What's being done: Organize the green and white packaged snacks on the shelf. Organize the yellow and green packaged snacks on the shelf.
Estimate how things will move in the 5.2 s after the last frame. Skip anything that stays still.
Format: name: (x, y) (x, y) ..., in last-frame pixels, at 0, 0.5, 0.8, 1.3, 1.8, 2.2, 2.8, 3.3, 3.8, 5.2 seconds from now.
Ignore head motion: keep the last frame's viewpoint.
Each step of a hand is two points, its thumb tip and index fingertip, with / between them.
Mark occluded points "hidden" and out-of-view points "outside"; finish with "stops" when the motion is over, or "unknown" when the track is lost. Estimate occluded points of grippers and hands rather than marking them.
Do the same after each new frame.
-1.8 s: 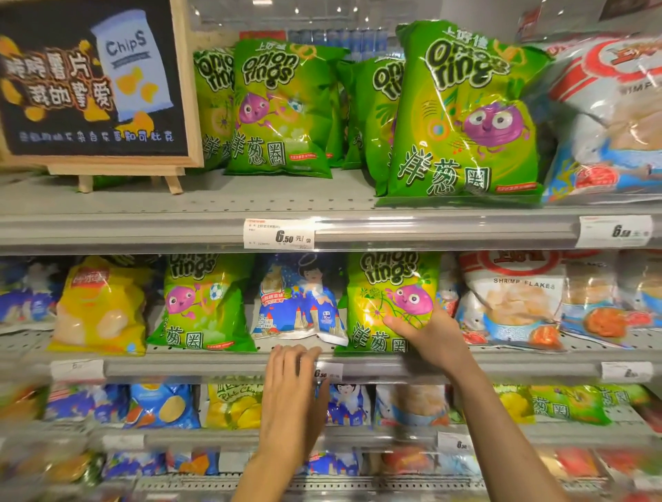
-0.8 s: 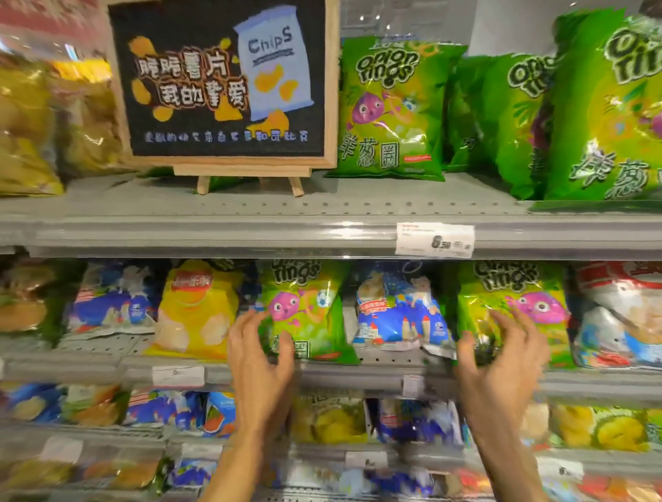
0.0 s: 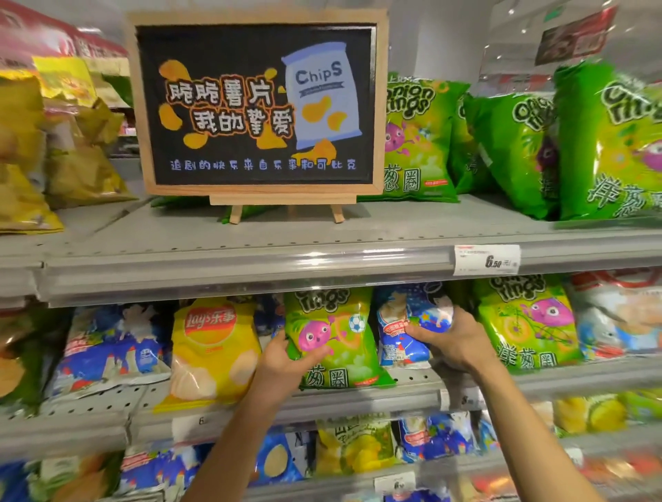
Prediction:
green onion rings bag: (335, 337) (328, 335) (374, 330) (408, 325) (439, 323) stops
blue Lonely God snack bag: (414, 326) (459, 330) (522, 343) (532, 358) (401, 366) (332, 342) (330, 333) (332, 335) (327, 335) (338, 334)
left hand: (332, 352)/(312, 337) (322, 336)/(299, 341) (368, 334)/(346, 332) (417, 322)/(382, 318) (315, 371)/(315, 366) (193, 399)/(157, 393) (166, 421)/(153, 416) (177, 423)/(156, 417) (166, 416)/(151, 397) (95, 359)/(111, 339)
right hand: (403, 330)/(430, 324) (447, 342)/(479, 328) (509, 370)/(530, 365) (525, 403)/(541, 385) (397, 410)/(421, 357) (313, 357)/(349, 341) (305, 352)/(338, 332) (307, 361)/(341, 335) (310, 360)/(352, 334) (194, 351)/(237, 320)

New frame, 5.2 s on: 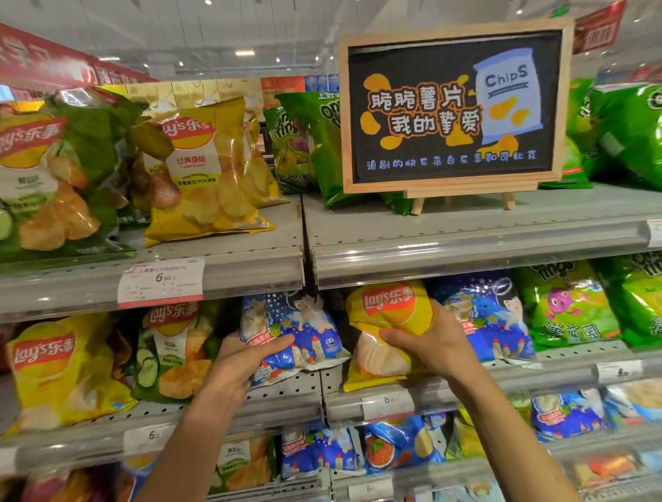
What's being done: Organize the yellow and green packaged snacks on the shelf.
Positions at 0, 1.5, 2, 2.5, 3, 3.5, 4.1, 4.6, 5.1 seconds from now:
blue Lonely God snack bag: (292, 335) (399, 331) stops
yellow Lay's chip bag: (388, 331) (286, 339) (284, 347) (279, 344) (281, 326) stops
yellow Lay's chip bag: (64, 373) (64, 373) (64, 373) (64, 373) (64, 373) (69, 370) (80, 368) (52, 369) (143, 361)
green cucumber Lay's chip bag: (176, 350) (176, 350) (176, 350) (176, 350) (176, 350) (176, 350) (174, 356) (139, 360) (214, 368)
left hand: (295, 345)/(281, 331) (196, 423)/(190, 414) (188, 427)/(186, 414) (179, 433)/(184, 405) outside (20, 385)/(41, 362) (58, 374)/(66, 353) (42, 373)/(36, 349) (137, 362)/(122, 344)
right hand: (380, 335)/(402, 307) (275, 352)/(309, 318) (274, 358)/(305, 329) (280, 376)/(313, 355) (194, 397)/(220, 376) (188, 358)/(240, 339) (168, 351)/(222, 346) (139, 367)/(180, 337) (215, 387)/(249, 357)

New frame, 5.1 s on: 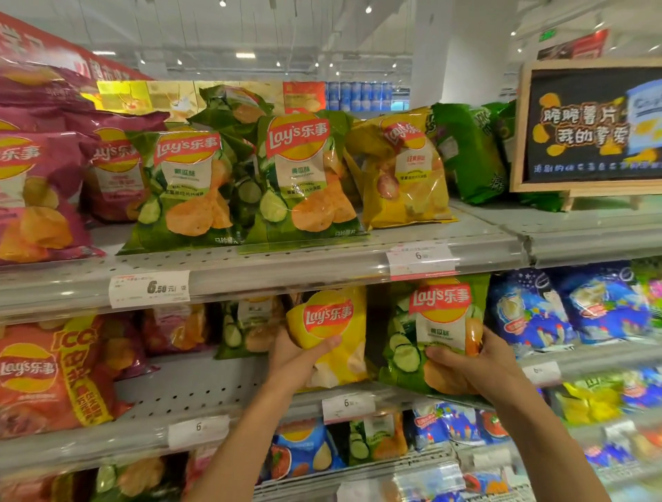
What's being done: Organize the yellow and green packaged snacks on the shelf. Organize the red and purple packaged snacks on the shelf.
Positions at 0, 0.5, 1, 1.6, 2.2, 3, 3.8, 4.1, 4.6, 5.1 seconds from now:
yellow Lay's chip bag: (330, 337) (355, 332) (348, 329) (357, 330) (389, 330) stops
green cucumber Lay's chip bag: (434, 336) (442, 350) (455, 368) (434, 365) (299, 353) (269, 346) (298, 338) stops
left hand: (338, 336)/(308, 322) (370, 333)/(343, 324) (358, 326)/(325, 320) (365, 342)/(347, 340) (215, 429)/(203, 410) (197, 428)/(194, 404) (162, 448)/(175, 415) outside outside outside
right hand: (427, 354)/(441, 330) (441, 385)/(453, 354) (449, 401)/(467, 370) (434, 402)/(448, 368) (279, 378)/(305, 345) (247, 364)/(266, 340) (257, 364)/(294, 341) (125, 388)/(161, 368) outside/(91, 354) (4, 402)/(92, 341)

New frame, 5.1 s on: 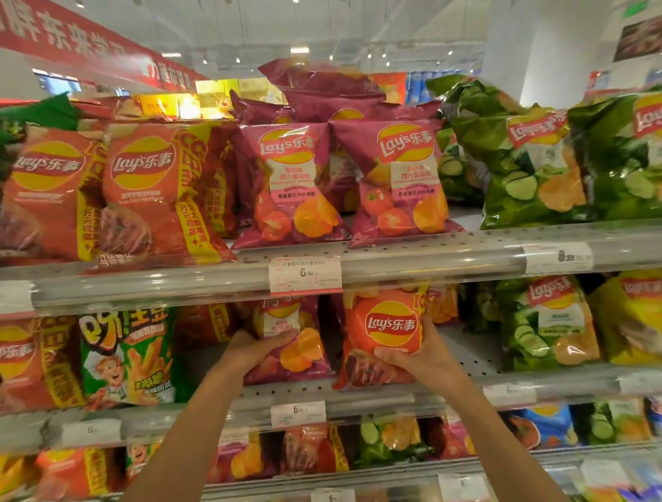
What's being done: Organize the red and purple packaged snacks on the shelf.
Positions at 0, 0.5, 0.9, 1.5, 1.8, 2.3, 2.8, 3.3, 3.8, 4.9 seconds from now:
red-orange Lay's chip bag: (383, 336) (388, 335) (463, 343) (503, 363) (480, 373) (371, 383) (276, 350) (255, 342) (250, 343) (256, 342)
purple Lay's chip bag: (288, 337) (285, 341) (344, 337) (396, 334) (388, 333) (406, 330) stops
left hand: (299, 336)/(275, 333) (298, 346)/(267, 327) (353, 349)/(325, 320) (418, 352)/(378, 327) (418, 345)/(386, 333) (303, 377)/(300, 383) (222, 447)/(217, 411) (230, 454)/(218, 423) (236, 448)/(224, 402) (27, 411)/(28, 396)
right hand: (374, 354)/(401, 309) (378, 345)/(397, 316) (455, 361)/(470, 335) (497, 390)/(507, 356) (475, 402)/(490, 363) (354, 422)/(385, 374) (250, 368)/(295, 330) (236, 359)/(268, 324) (228, 350)/(278, 315) (153, 379)/(178, 355)

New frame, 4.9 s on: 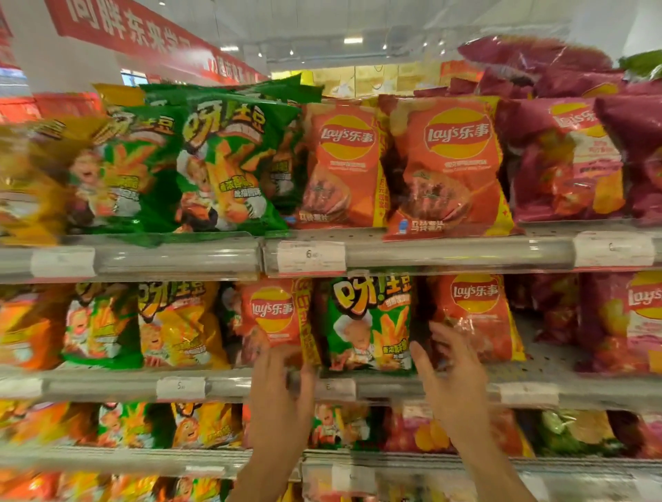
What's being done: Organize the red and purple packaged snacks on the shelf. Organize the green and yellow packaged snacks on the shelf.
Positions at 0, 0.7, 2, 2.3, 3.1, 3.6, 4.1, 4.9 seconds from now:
green potato sticks bag: (369, 321) (368, 323) (474, 350) (453, 361) (249, 375) (236, 336) (243, 317) (255, 322)
red-orange Lay's chip bag: (275, 321) (276, 321) (352, 319) (356, 322) (377, 325) stops
left hand: (304, 363)/(301, 351) (288, 331)/(256, 303) (373, 320)/(329, 297) (386, 329)/(338, 306) (179, 397)/(183, 372) (180, 422)/(172, 371) (179, 398)/(175, 369) (177, 389)/(171, 370)
right hand: (411, 345)/(424, 325) (356, 337)/(382, 318) (453, 377)/(476, 380) (439, 400)/(459, 371) (228, 409)/(279, 366) (229, 350)/(266, 329) (237, 317)/(275, 297) (247, 334)/(297, 319)

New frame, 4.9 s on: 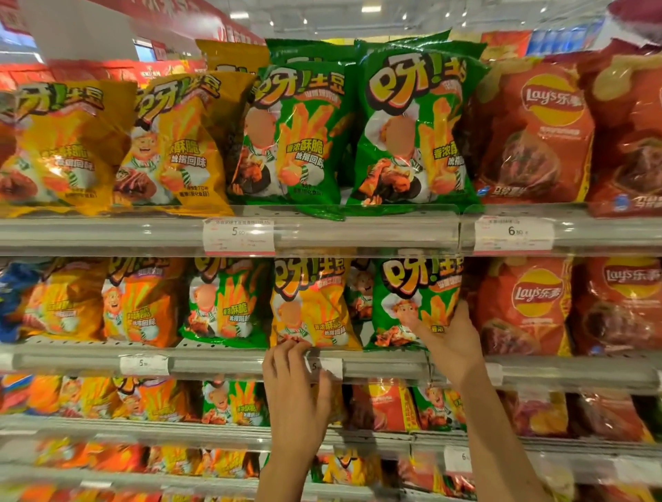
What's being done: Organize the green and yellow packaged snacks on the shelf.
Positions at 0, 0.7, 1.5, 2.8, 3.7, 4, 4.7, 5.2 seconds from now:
green potato sticks bag: (416, 302) (432, 307) stops
yellow potato sticks bag: (312, 303) (312, 303) (305, 305) (342, 328) (324, 343) (242, 335) (209, 305) (210, 306)
green potato sticks bag: (227, 302) (227, 302) (237, 308) (277, 309) (303, 308) (372, 311) stops
left hand: (323, 369)/(313, 351) (216, 327)/(202, 308) (226, 310)/(214, 291) (261, 320)/(240, 288) (283, 325)/(276, 304) (184, 347)/(194, 338) (129, 361)/(139, 351) (132, 363)/(140, 350)
right hand: (404, 315)/(434, 300) (345, 324)/(376, 311) (280, 323)/(325, 308) (320, 347)/(364, 325) (292, 390)/(343, 346) (210, 378)/(260, 327) (189, 326)/(220, 313) (188, 329)/(224, 319)

